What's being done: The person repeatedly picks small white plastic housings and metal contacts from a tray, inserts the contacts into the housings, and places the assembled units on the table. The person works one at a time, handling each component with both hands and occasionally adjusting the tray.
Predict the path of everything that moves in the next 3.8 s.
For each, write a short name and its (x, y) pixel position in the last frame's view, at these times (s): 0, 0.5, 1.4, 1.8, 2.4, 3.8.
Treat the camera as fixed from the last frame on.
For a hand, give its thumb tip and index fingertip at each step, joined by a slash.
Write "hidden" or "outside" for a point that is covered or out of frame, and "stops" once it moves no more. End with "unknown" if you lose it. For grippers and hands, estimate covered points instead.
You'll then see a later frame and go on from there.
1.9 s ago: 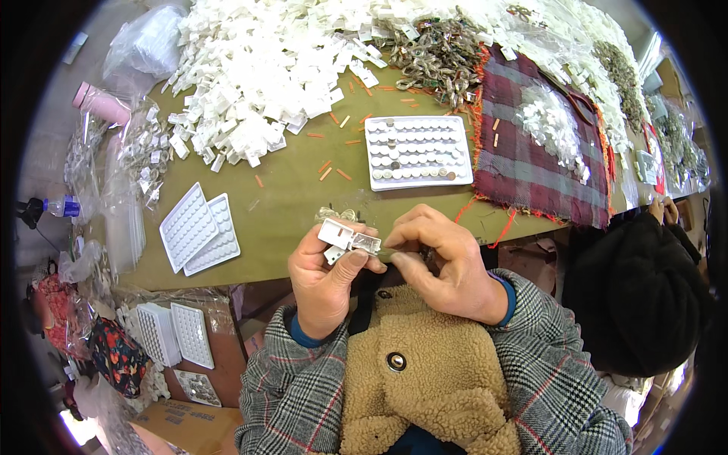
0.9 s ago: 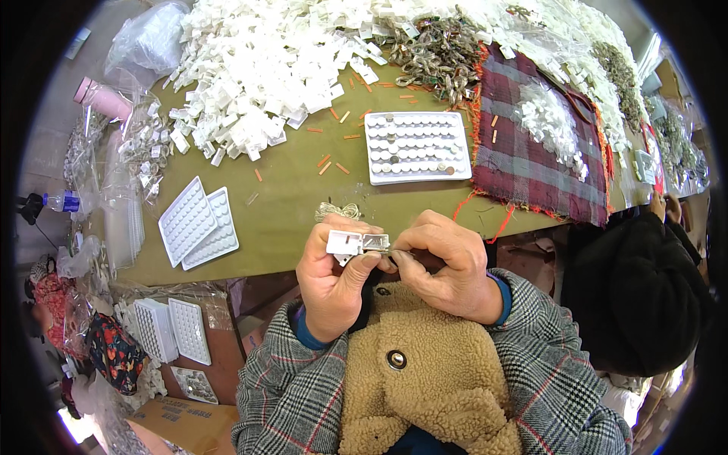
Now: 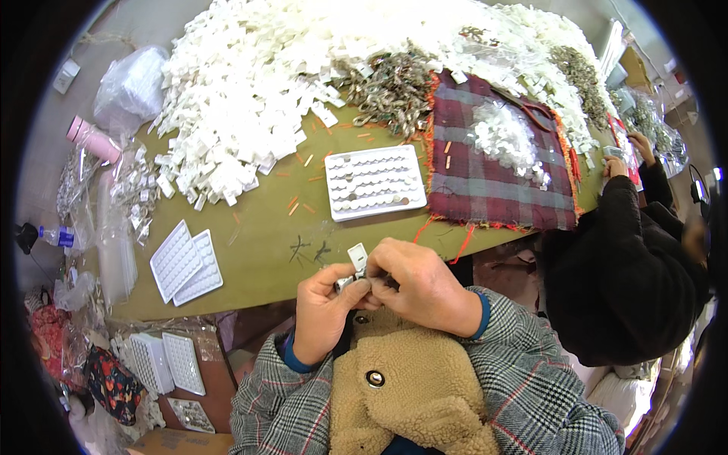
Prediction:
white hinged plastic housing: (359, 263) (363, 250) (365, 245) (367, 255) (358, 259) (357, 251)
white hinged plastic housing: (342, 283) (344, 265) (347, 261) (349, 273) (340, 269) (340, 272)
left hand: (363, 281)/(367, 266) (358, 263)/(368, 252) (355, 258)/(367, 244) (356, 269)/(368, 256) (359, 264)/(366, 256) (351, 267)/(361, 253)
right hand: (373, 282)/(377, 271) (411, 210)/(412, 201) (403, 230)/(401, 220) (390, 268)/(377, 251) (417, 186)/(416, 170) (371, 265)/(371, 253)

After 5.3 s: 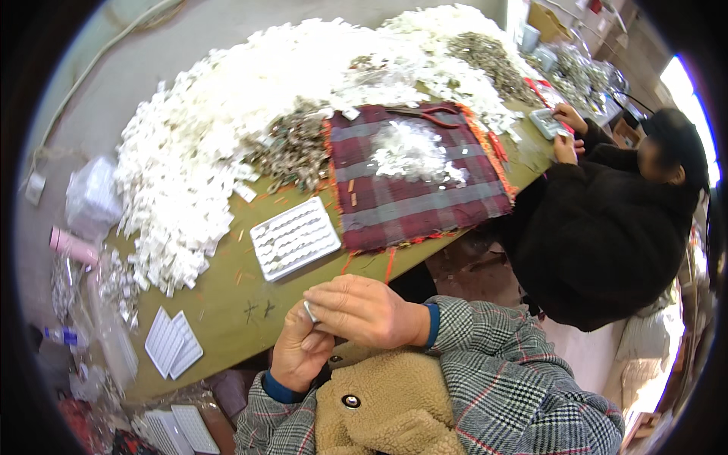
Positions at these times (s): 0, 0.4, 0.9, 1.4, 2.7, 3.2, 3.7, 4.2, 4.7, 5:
white hinged plastic housing: (309, 312) (327, 299) (348, 302) (325, 322) (327, 316) (327, 314) (325, 316) (323, 319) (315, 312) (315, 308)
coiled wire light string: hidden (352, 293) (368, 295) hidden hidden hidden hidden hidden hidden (333, 302)
left hand: (292, 303)/(311, 306) (305, 287)/(325, 289) (328, 298)/(345, 290) (304, 324)/(319, 308) (326, 325)/(328, 311) (317, 322)/(328, 305) (318, 324)/(331, 305) (317, 326)/(327, 307) (304, 309)/(313, 302) (300, 307)/(312, 295)
right hand: (331, 324)/(320, 305) (379, 262)/(381, 253) (452, 192)/(451, 189) (343, 314)/(339, 310) (346, 329)/(329, 309) (340, 315)/(327, 302) (340, 324)/(325, 311) (335, 330)/(323, 315) (340, 322)/(332, 311) (414, 222)/(414, 216)

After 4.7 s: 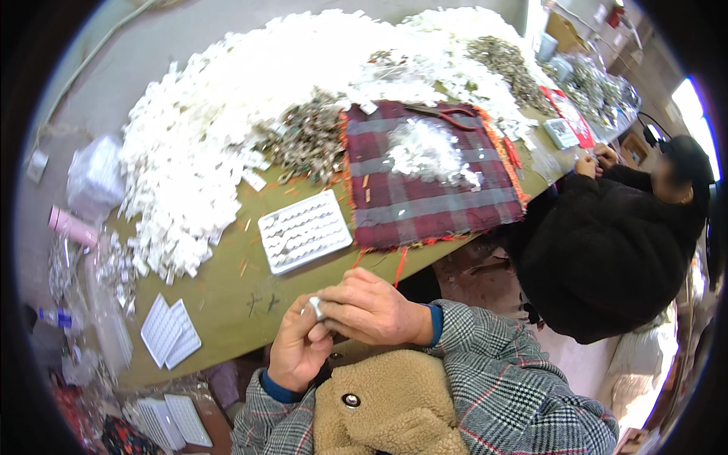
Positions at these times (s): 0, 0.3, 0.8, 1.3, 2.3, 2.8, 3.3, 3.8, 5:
white hinged plastic housing: (316, 308) (316, 304) (324, 293) (315, 324) (330, 315) (297, 294) hidden hidden (267, 286)
white hinged plastic housing: hidden hidden hidden (294, 331) (307, 324) (288, 307) (279, 301) (291, 277) (274, 269)
coiled wire light string: hidden (335, 299) (340, 291) hidden hidden (310, 296) hidden hidden hidden
left hand: (304, 305)/(315, 298) (301, 303)/(314, 291) (308, 293)/(322, 283) (300, 323)/(312, 306) (314, 319)/(324, 305) (294, 303)/(302, 290) (280, 286)/(298, 279) (283, 286)/(301, 272) (269, 273)/(281, 259)
right hand: (341, 320)/(334, 309) (421, 222)/(422, 216) (409, 221)/(409, 212) (333, 316)/(328, 311) (350, 311)/(344, 304) (311, 237)/(306, 232) (279, 191)/(279, 189) (291, 200)/(281, 197) (300, 134)/(300, 126)

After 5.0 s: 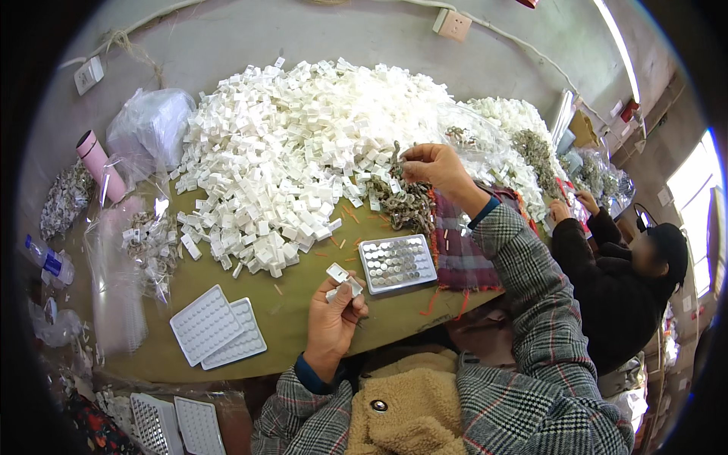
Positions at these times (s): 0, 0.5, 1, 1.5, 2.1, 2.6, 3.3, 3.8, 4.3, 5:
white hinged plastic housing: (332, 295) (336, 317) (376, 330) (396, 337) (370, 332) (362, 330) (366, 334) (369, 336) (356, 335) (358, 327)
white hinged plastic housing: (345, 280) (355, 303) (396, 321) (415, 328) (391, 316) (379, 313) (390, 338) (389, 318) (380, 317) (377, 309)
coiled wire light string: (397, 165) (387, 307) (415, 331) (417, 307) (386, 301) (371, 299) (370, 307) (388, 322) (404, 335) (402, 321)
left hand: (341, 282)/(350, 272) (351, 308)/(365, 294) (406, 331)/(402, 319) (422, 338)/(416, 324) (392, 327)/(390, 310) (386, 324)/(382, 309) (409, 341)/(393, 330) (385, 327)/(391, 316) (374, 327)/(383, 318) (372, 318)/(381, 307)
right hand: (399, 170)/(397, 162) (411, 300)/(398, 293) (415, 291)/(409, 289) (425, 309)/(419, 303) (413, 328)/(412, 326) (407, 336)/(399, 318) (411, 334)/(415, 327) (414, 326)/(419, 317) (417, 288)/(413, 276) (416, 279)/(411, 272)

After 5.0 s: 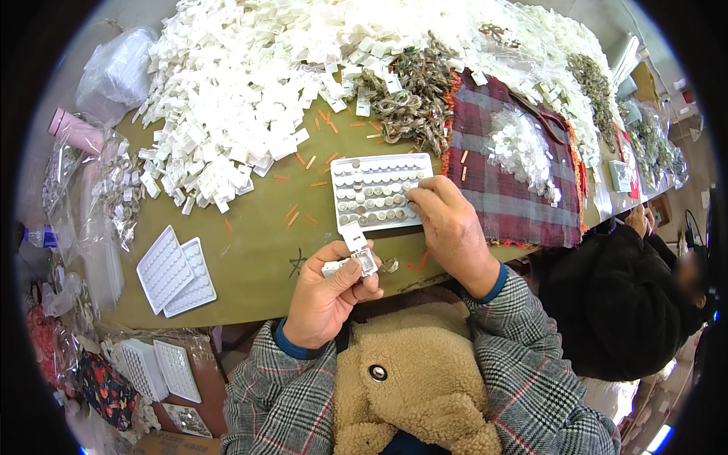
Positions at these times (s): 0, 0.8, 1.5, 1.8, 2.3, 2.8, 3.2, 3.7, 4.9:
white hinged plastic housing: (333, 268) (338, 281) (338, 271) (340, 274) (338, 288) (339, 289) (346, 282) (344, 264) (361, 259)
white hinged plastic housing: (359, 248) (368, 256) (364, 256) (367, 255) (366, 265) (367, 270) (377, 280) (373, 268) (388, 267)
coiled wire light string: (389, 266) (394, 273) (399, 278) (397, 275) (390, 290) (390, 291) hidden hidden (416, 268)
silver button cell: hidden hidden (417, 167) (392, 250) hidden hidden hidden hidden hidden
left hand: (350, 260)/(366, 244) (357, 272)/(366, 258) (366, 265)/(378, 251) (360, 268)/(373, 251) (358, 276)/(372, 269) (369, 285)/(375, 276) (351, 268)/(377, 265) (352, 247)/(365, 257) (372, 253)/(386, 251)
right hand: (418, 210)/(412, 200) (386, 276)/(379, 260) (427, 180)/(425, 167) (398, 243)/(402, 234) (379, 282)/(377, 271) (380, 262)/(377, 263) (385, 297)/(385, 277) (402, 284)/(406, 262) (483, 184)/(483, 181)

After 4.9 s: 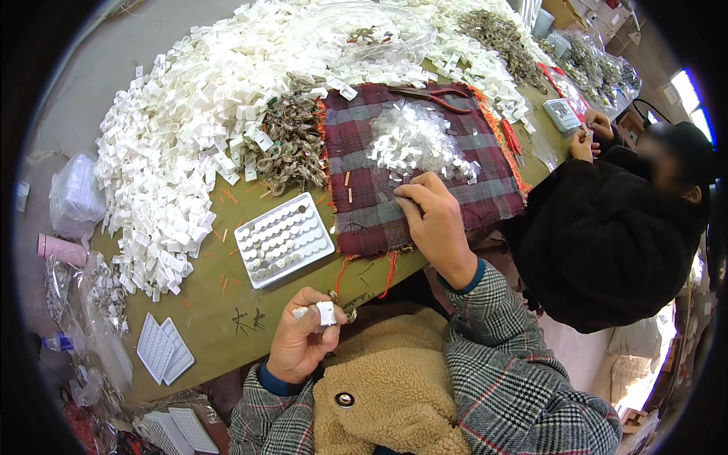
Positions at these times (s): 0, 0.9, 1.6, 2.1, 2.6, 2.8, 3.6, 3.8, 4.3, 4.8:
white hinged plastic housing: (300, 313) (279, 340) (294, 322) (297, 352) (63, 321) hidden hidden hidden hidden hidden
white hinged plastic housing: (326, 313) (309, 325) (320, 306) (326, 335) (65, 315) hidden hidden hidden hidden hidden
coiled wire light string: (354, 306) (330, 331) hidden hidden hidden hidden hidden hidden hidden hidden
white hinged plastic housing: hidden hidden hidden hidden hidden hidden (195, 271) (253, 286) (307, 309) (310, 299)
left hand: (306, 306)/(322, 298) (293, 327)/(304, 310) (305, 314)/(315, 300) (306, 340)/(313, 325) (67, 298)/(61, 294) (157, 280)/(148, 277) (191, 279)/(187, 268) (236, 288)/(238, 280) (285, 311)/(284, 303) (283, 304)/(289, 295)
right hand: (403, 201)/(402, 198) (322, 326)/(317, 320) (334, 305)/(327, 300) (347, 328)/(339, 324) (354, 302)/(344, 294) (354, 298)/(346, 292) (341, 309)/(335, 303) (321, 311)/(302, 285) (320, 320)/(300, 298) (327, 302)/(317, 286)

